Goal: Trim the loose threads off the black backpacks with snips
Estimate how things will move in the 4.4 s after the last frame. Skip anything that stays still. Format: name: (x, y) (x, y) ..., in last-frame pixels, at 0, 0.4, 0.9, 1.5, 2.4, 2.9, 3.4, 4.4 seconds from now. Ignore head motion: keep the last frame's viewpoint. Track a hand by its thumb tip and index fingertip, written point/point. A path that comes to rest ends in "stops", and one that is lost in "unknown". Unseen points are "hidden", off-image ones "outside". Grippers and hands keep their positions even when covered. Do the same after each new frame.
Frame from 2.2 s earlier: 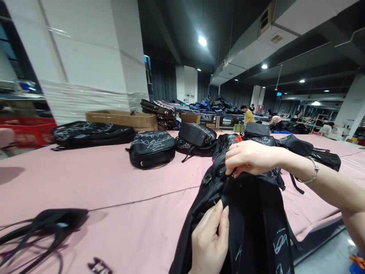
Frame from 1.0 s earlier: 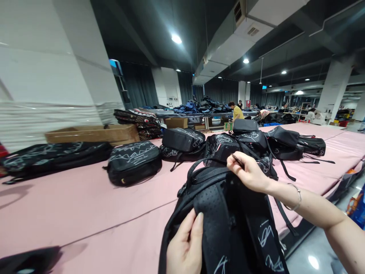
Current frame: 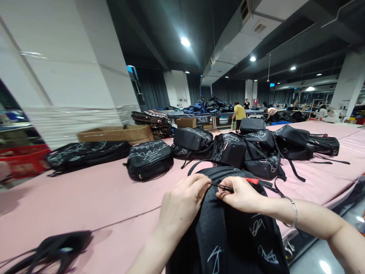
black backpack with white scribble print: (228, 227) (226, 227) (227, 229) (225, 228) (210, 238) (217, 228) (219, 227) (226, 233)
red-handled thread snips: (234, 187) (237, 176) (240, 177) (241, 169) (239, 197) (230, 176) (213, 169) (210, 168)
left hand: (208, 184)/(210, 183) (205, 189)/(207, 184) (205, 189)/(208, 185) (182, 205)/(197, 183) unknown
right hand: (218, 194)/(223, 199) (231, 181)/(231, 175) (226, 180)/(228, 180) (230, 174)/(230, 166) (245, 194)/(229, 186) (216, 180)/(208, 178) (201, 179)/(200, 179) (202, 178)/(204, 179)

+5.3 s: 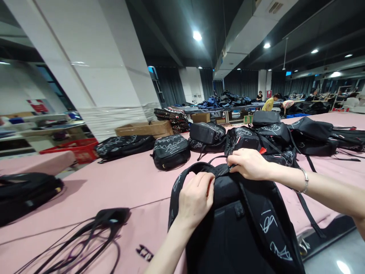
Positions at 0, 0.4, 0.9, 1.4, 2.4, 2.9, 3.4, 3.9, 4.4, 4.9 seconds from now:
black backpack with white scribble print: (235, 222) (235, 224) (233, 226) (225, 220) (235, 217) (235, 222) (232, 234) (233, 242) (237, 241) (229, 240)
red-handled thread snips: (241, 162) (235, 165) (237, 166) (255, 220) (279, 168) (272, 170) (265, 169) (265, 172) (263, 182) (261, 189)
left hand: (213, 181)/(215, 180) (213, 181)/(214, 180) (209, 181)/(212, 181) (204, 178)/(205, 181) (234, 230)/(237, 223) unknown
right hand: (231, 170)/(231, 167) (227, 172)/(229, 168) (231, 169)/(233, 166) (258, 219)/(245, 199) (269, 170)/(270, 174) (261, 168)/(263, 175) (257, 170)/(261, 176) (256, 175)/(263, 180) (252, 185)/(255, 189) (261, 190)/(252, 183)

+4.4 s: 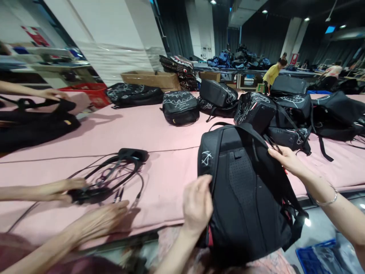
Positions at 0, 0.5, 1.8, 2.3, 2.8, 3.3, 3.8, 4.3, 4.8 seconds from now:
black backpack with white scribble print: (245, 194) (236, 192) (242, 190) (238, 185) (235, 186) (238, 187) (237, 187) (237, 187) (233, 186)
red-handled thread snips: (279, 151) (274, 157) (247, 148) (266, 177) (273, 183) (273, 167) (274, 167) (274, 169) (269, 167)
left hand: (208, 191)/(212, 177) (229, 162)/(219, 159) (251, 194)/(252, 196) (236, 185)/(239, 179) (244, 197)/(248, 197) (250, 206)/(254, 203) (250, 208)/(254, 204) (252, 210)/(256, 204) (247, 198)/(251, 203)
right hand: (268, 151)/(268, 156) (274, 158)/(266, 150) (241, 153)/(238, 157) (260, 173)/(262, 175) (265, 180)/(267, 180) (263, 172)/(265, 169) (265, 173)/(268, 171) (263, 175)/(267, 174) (264, 180)/(263, 171)

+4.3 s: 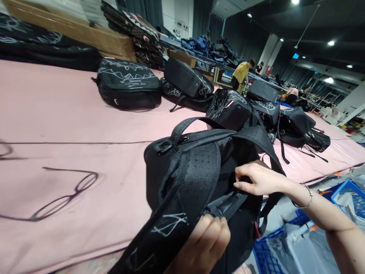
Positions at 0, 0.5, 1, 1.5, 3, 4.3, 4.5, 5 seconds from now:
red-handled thread snips: (249, 180) (244, 179) (251, 204) (248, 198) (250, 191) (245, 188) (243, 180) (236, 160)
left hand: (218, 231)/(225, 224) (215, 219)/(220, 225) (220, 193)/(228, 196) (220, 187)/(222, 195) (218, 190)/(230, 189) (225, 179)/(219, 183) (216, 173)/(215, 174) (201, 179)/(206, 179)
right hand: (236, 187)/(240, 185) (239, 195)/(237, 184) (241, 197)/(243, 202) (240, 196)/(241, 195) (246, 189)/(248, 193) (245, 186)/(247, 191) (241, 182)/(246, 182) (231, 165)/(231, 162)

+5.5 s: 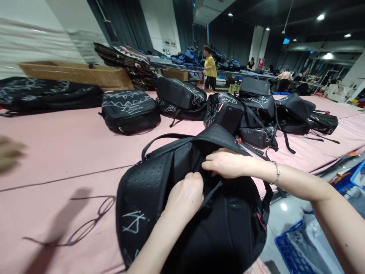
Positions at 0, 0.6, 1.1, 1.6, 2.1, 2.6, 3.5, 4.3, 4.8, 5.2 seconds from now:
black backpack with white scribble print: (194, 207) (193, 204) (205, 168) (182, 188) (165, 201) (170, 211) (196, 151) (181, 144) (201, 143) (191, 146)
red-handled thread snips: (220, 164) (229, 176) (292, 184) (220, 196) (207, 238) (193, 260) (211, 217) (205, 224) (212, 227) (211, 225)
left hand: (199, 181)/(197, 183) (194, 180)/(195, 181) (190, 160)/(195, 157) (72, 149)/(72, 137) (156, 211)/(127, 166) (154, 204)/(135, 188) (186, 180)/(167, 169) (164, 203)/(169, 195) (183, 224)/(187, 215) (176, 221)/(182, 221)
right hand: (210, 175)/(210, 172) (227, 179)/(226, 177) (285, 184)/(281, 170) (211, 190)/(200, 189) (190, 230)/(183, 229) (166, 265)/(164, 254) (207, 213)/(199, 211) (195, 224)/(187, 227) (207, 223)/(201, 225) (207, 221)/(203, 223)

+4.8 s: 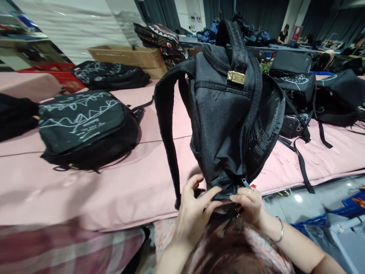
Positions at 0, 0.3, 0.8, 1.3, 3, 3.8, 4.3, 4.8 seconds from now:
black backpack with white scribble print: (233, 123) (223, 125) (221, 137) (200, 142) (203, 150) (208, 136) (219, 140) (229, 145)
red-handled thread snips: (242, 205) (241, 204) (238, 208) hidden (221, 89) (258, 69) (258, 152) (263, 88)
left hand: (216, 197)/(219, 190) (210, 193)/(214, 194) (209, 191)/(194, 175) (168, 156)/(163, 137) (150, 72)/(161, 94) (168, 146)/(147, 122) (89, 71)/(114, 65) (188, 129)/(200, 102)

